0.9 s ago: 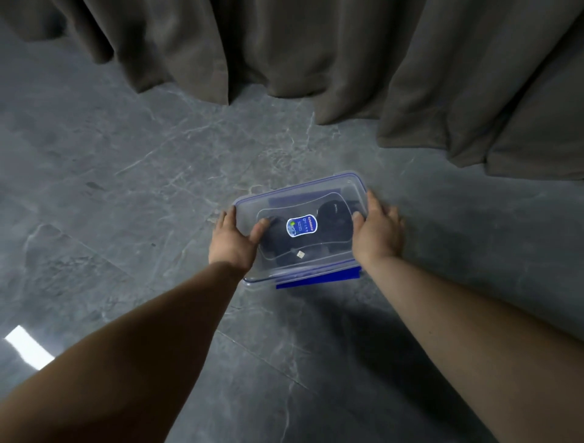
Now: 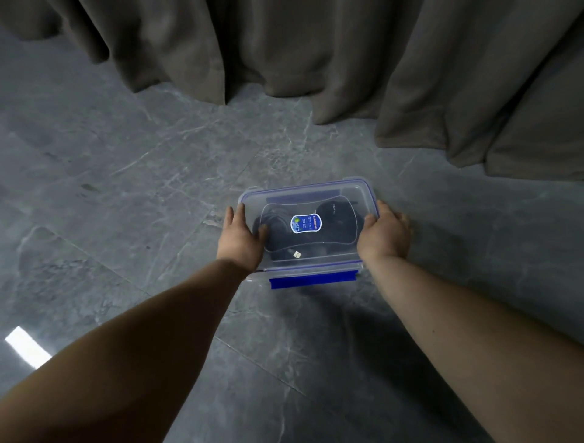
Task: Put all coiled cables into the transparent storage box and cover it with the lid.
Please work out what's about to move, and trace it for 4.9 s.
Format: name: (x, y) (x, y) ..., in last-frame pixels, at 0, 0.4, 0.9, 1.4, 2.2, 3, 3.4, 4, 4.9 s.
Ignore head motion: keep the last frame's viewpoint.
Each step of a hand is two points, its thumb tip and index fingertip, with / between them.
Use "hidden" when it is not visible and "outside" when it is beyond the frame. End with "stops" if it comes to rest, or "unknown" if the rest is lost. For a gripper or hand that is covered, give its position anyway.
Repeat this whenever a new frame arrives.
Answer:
clear plastic lid with blue label: (307, 226) (306, 227) (307, 219) (315, 204) (306, 201) (303, 199) (303, 198) (305, 196) (355, 164)
transparent storage box with blue latches: (307, 236) (306, 234) (307, 227) (315, 213) (307, 210) (303, 207) (304, 206) (305, 203) (353, 173)
left hand: (263, 224)/(237, 202) (293, 240)/(280, 219) (315, 241)/(295, 216) (318, 229)/(275, 207) (275, 218)/(258, 204) (272, 213)/(256, 210) (271, 209)/(259, 206) (272, 207)/(256, 201) (325, 205)/(314, 182)
right hand: (376, 211)/(384, 198) (371, 217)/(382, 193) (351, 233)/(365, 205) (348, 230)/(365, 199) (342, 216)/(350, 209) (341, 212)/(348, 200) (341, 211)/(368, 204) (345, 207)/(357, 200) (339, 214)/(369, 178)

